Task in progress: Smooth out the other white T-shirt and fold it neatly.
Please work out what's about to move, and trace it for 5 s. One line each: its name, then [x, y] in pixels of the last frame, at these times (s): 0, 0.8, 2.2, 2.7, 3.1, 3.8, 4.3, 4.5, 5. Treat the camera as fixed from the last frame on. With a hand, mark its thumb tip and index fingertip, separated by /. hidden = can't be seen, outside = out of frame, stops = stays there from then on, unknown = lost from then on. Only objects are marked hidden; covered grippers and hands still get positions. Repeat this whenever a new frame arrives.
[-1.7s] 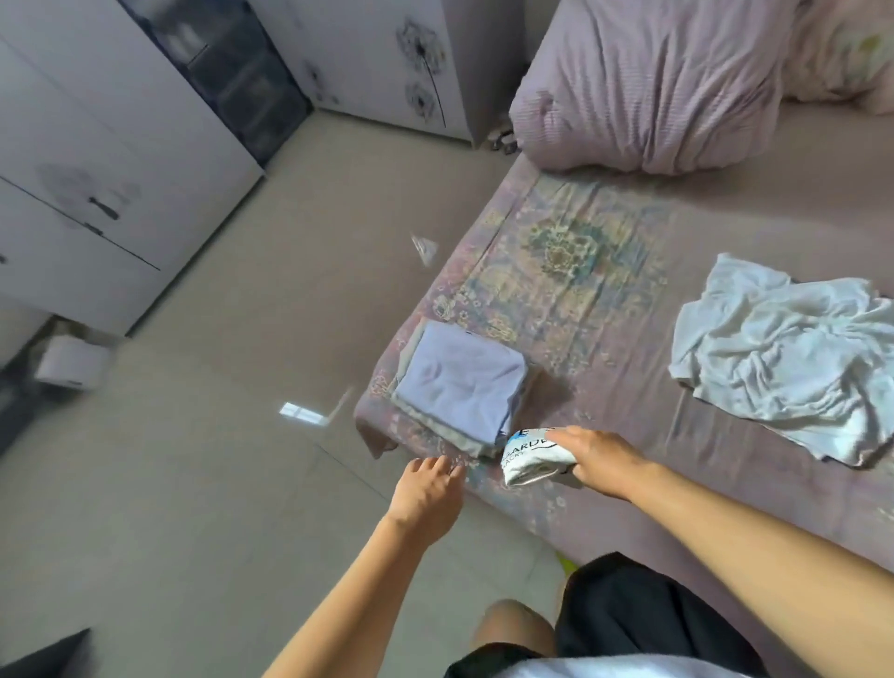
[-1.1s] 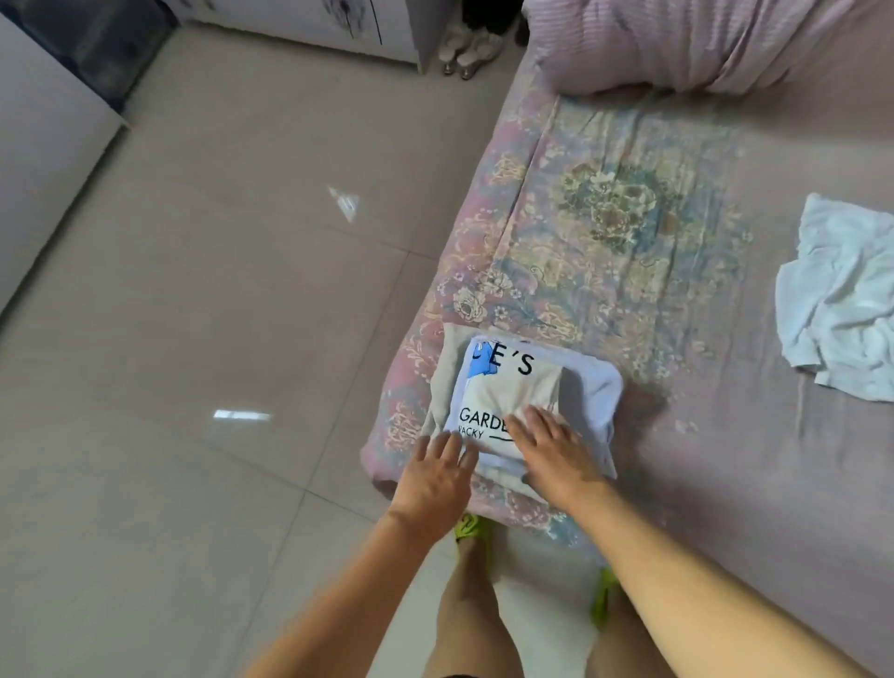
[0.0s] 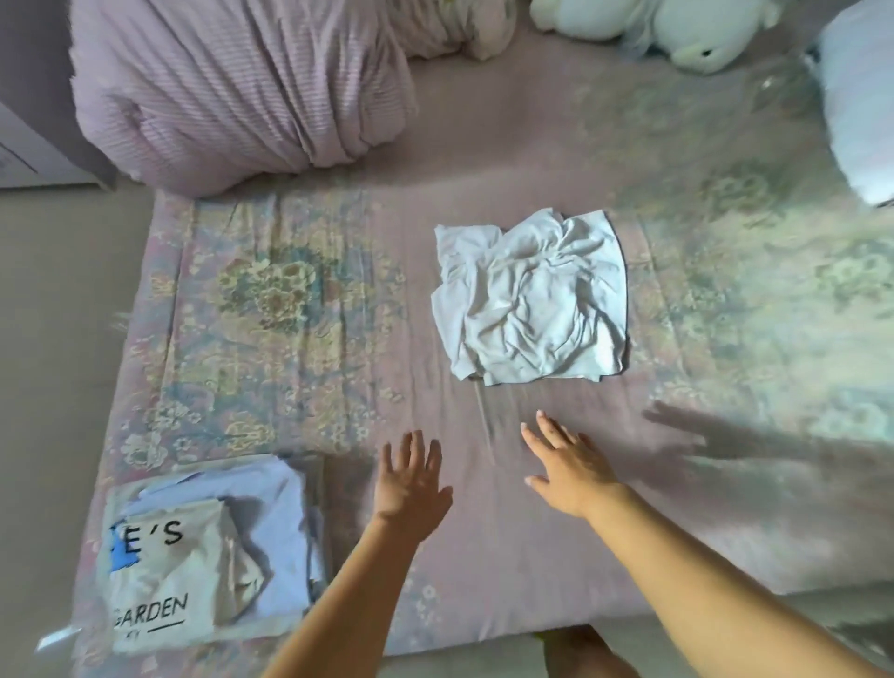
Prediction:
white ribbed T-shirt with wide V-neck: [538, 303] [531, 292] [742, 59] [745, 63] [790, 34] outside outside outside outside
left hand: [451, 479]/[436, 430] [514, 459]/[505, 414] unknown
right hand: [525, 469]/[522, 415] [533, 362]/[520, 360] unknown

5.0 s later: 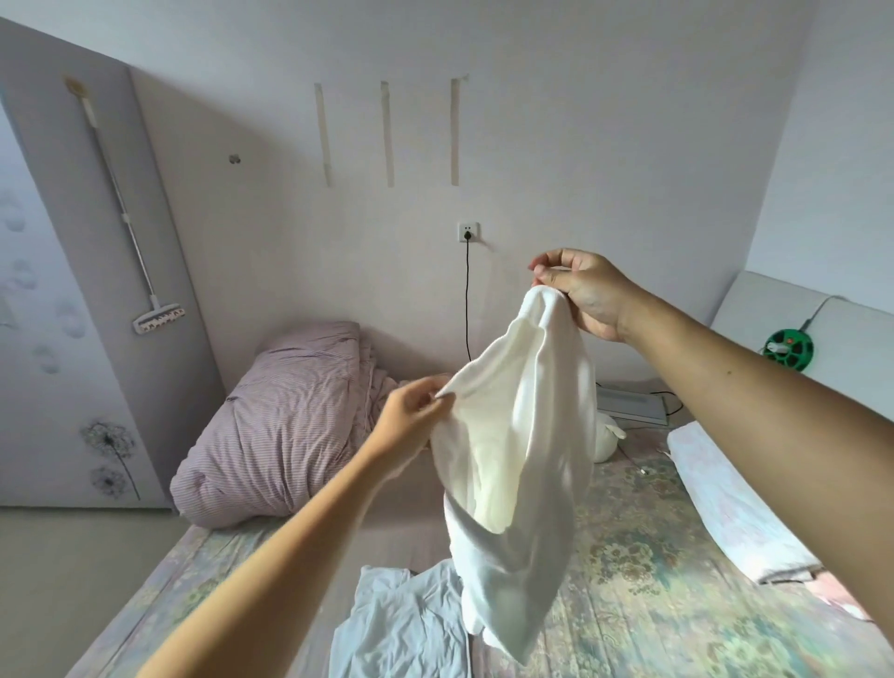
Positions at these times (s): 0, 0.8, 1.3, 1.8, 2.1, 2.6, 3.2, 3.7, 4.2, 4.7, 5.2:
white ribbed T-shirt with wide V-neck: [517, 468] [479, 438] [476, 430] [434, 426] [420, 439] [407, 445] [446, 392] [480, 383] [481, 436] [473, 434] [487, 448]
left hand: [450, 399]/[460, 402] [384, 312]/[401, 315] [357, 265]/[361, 285] [351, 254]/[339, 269] [361, 260]/[349, 270] [312, 323]/[325, 303] [306, 217]/[297, 243] [341, 220]/[316, 248] [379, 292]/[368, 299] [379, 314]/[356, 308] [391, 295]/[369, 333]
right hand: [534, 274]/[531, 272] [547, 268]/[547, 278] [523, 292]/[535, 278] [554, 289]/[554, 294] [538, 283]/[547, 289] [531, 301]/[518, 304] [552, 194]/[549, 206] [587, 197]/[603, 236] [585, 287]/[582, 297] [576, 276]/[574, 283] [583, 289]/[577, 311]

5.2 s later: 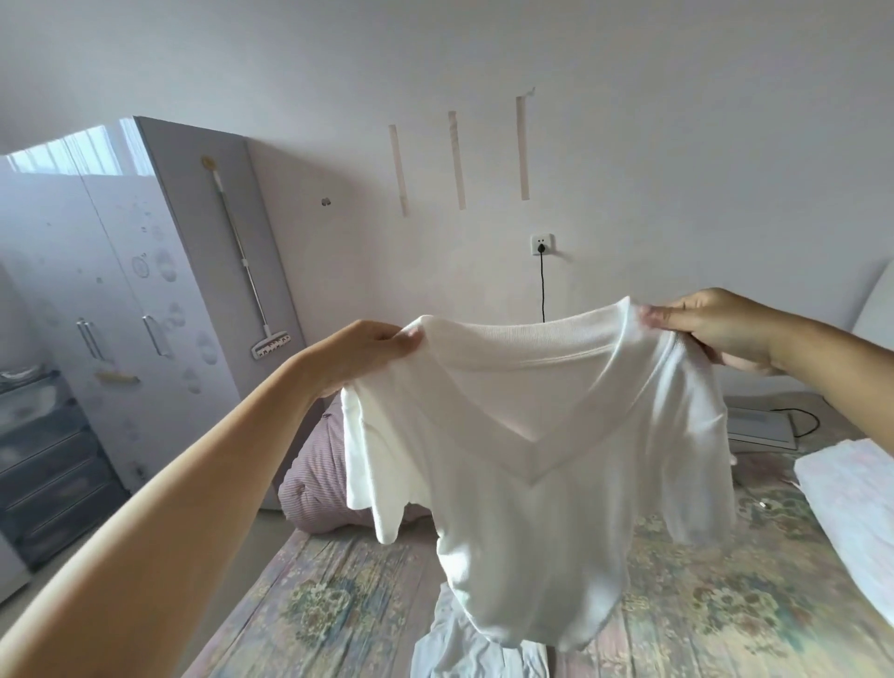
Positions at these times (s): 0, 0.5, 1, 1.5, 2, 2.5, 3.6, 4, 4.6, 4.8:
white ribbed T-shirt with wide V-neck: [531, 482] [565, 527] [566, 514] [511, 493] [495, 459] [600, 472] [691, 645] outside outside outside
left hand: [431, 332]/[416, 367] [513, 324]/[534, 370] [525, 392]/[509, 331] [528, 364]/[516, 357] [486, 333]/[484, 326] [521, 397]/[509, 391] [621, 645]/[622, 633] outside outside outside
right hand: [632, 314]/[630, 337] [523, 348]/[553, 370] [543, 390]/[531, 350] [569, 483]/[567, 405] [573, 483]/[572, 468] [701, 419]/[710, 425] outside outside outside outside

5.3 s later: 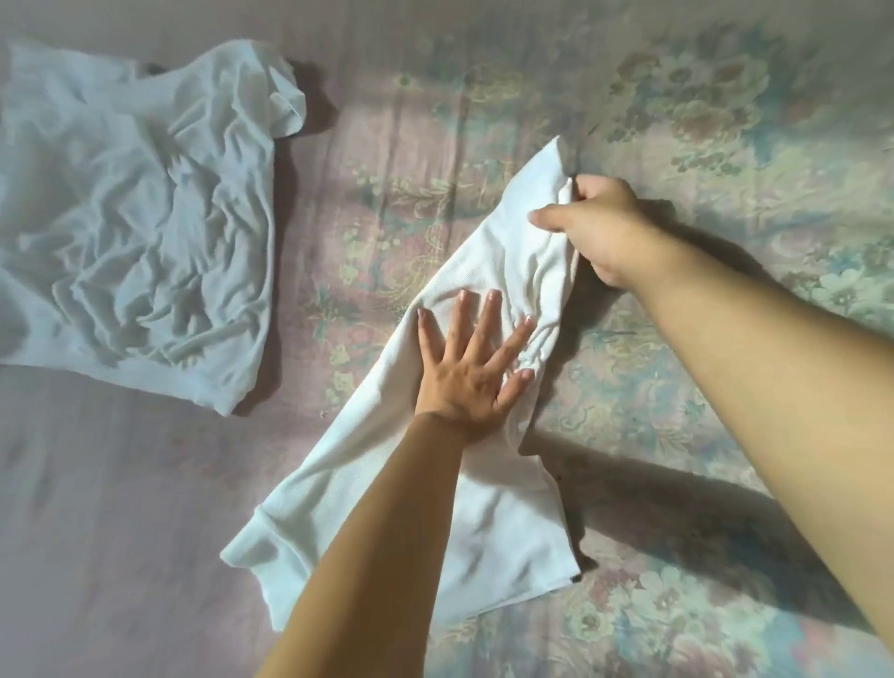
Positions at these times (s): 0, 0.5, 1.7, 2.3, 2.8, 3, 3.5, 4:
white ribbed T-shirt with wide V-neck: [447, 412] [412, 491] [386, 461] [391, 496] [424, 459] [417, 460] [415, 459] [426, 439]
left hand: [525, 367]/[525, 311] [395, 417]/[387, 345] [290, 624]/[280, 523] [304, 629]/[307, 615] [348, 424]/[351, 445] [329, 434]/[325, 432] [340, 417]/[330, 397] [409, 449]/[412, 395]
right hand: [520, 222]/[536, 213] [462, 466]/[432, 420] [382, 513]/[389, 480] [403, 604]/[381, 580] [473, 442]/[486, 460] [491, 456]/[501, 470] [493, 429]/[507, 427] [437, 445]/[473, 393]

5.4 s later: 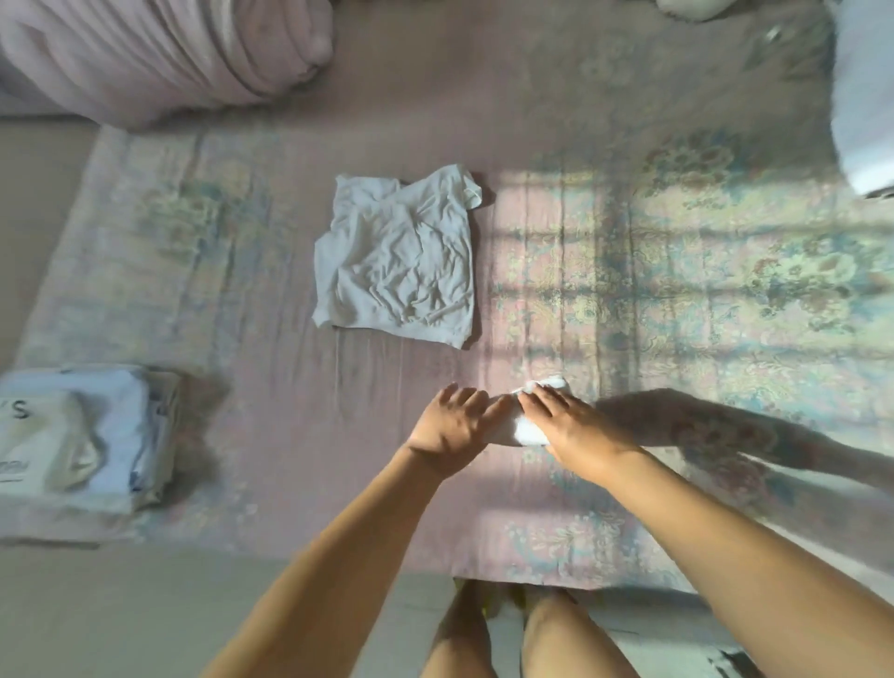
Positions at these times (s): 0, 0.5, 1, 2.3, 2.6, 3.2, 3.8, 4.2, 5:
white ribbed T-shirt with wide V-neck: [525, 415] [258, 450] [39, 391] [63, 447] [63, 447] [63, 447] [63, 447] hidden hidden
white T-shirt with narrow V-neck: [400, 259] [400, 259] [400, 259] [400, 259] [400, 259] [397, 256] [355, 216] [355, 160] [508, 1]
left hand: [477, 429]/[496, 402] [167, 502]/[193, 448] outside [130, 426]/[146, 388] [324, 396]/[322, 358] [355, 378]/[347, 356] [377, 261]/[376, 228] [323, 36]/outside unknown
right hand: [542, 427]/[511, 379] [238, 472]/[218, 433] outside [201, 435]/[217, 387] [355, 388]/[362, 349] [448, 358]/[440, 336] [398, 207]/[395, 212] outside outside

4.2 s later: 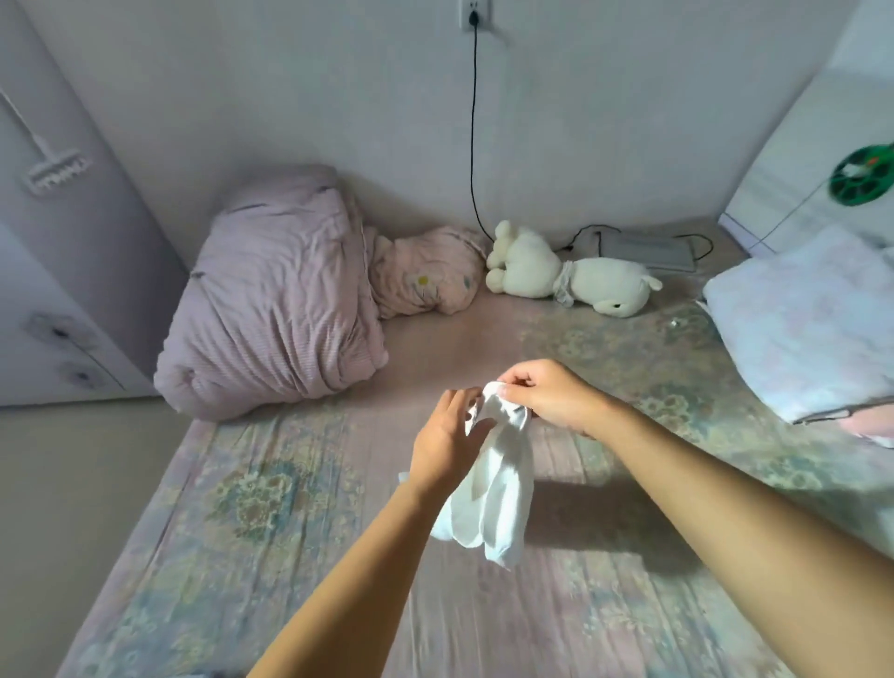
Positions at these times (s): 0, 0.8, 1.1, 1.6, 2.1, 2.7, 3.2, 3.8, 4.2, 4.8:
white T-shirt with narrow V-neck: [489, 475] [589, 417] [537, 434] [515, 426] [555, 415] [531, 427] [552, 431] [580, 375] [565, 371] [620, 328]
left hand: [492, 425]/[481, 398] [556, 292]/[606, 292] [624, 161]/[651, 151] [588, 105]/[610, 78] [549, 125]/[535, 131] [633, 54]/[658, 68] [443, 0]/[447, 26] [389, 108]/[414, 117] [337, 47]/[406, 48] [384, 106]/[383, 22]
right hand: [501, 394]/[497, 395] [740, 352]/[699, 347] [725, 336]/[708, 318] [594, 271]/[587, 266] [679, 217]/[704, 234] [641, 303]/[644, 292] [736, 348]/[724, 352] outside outside outside

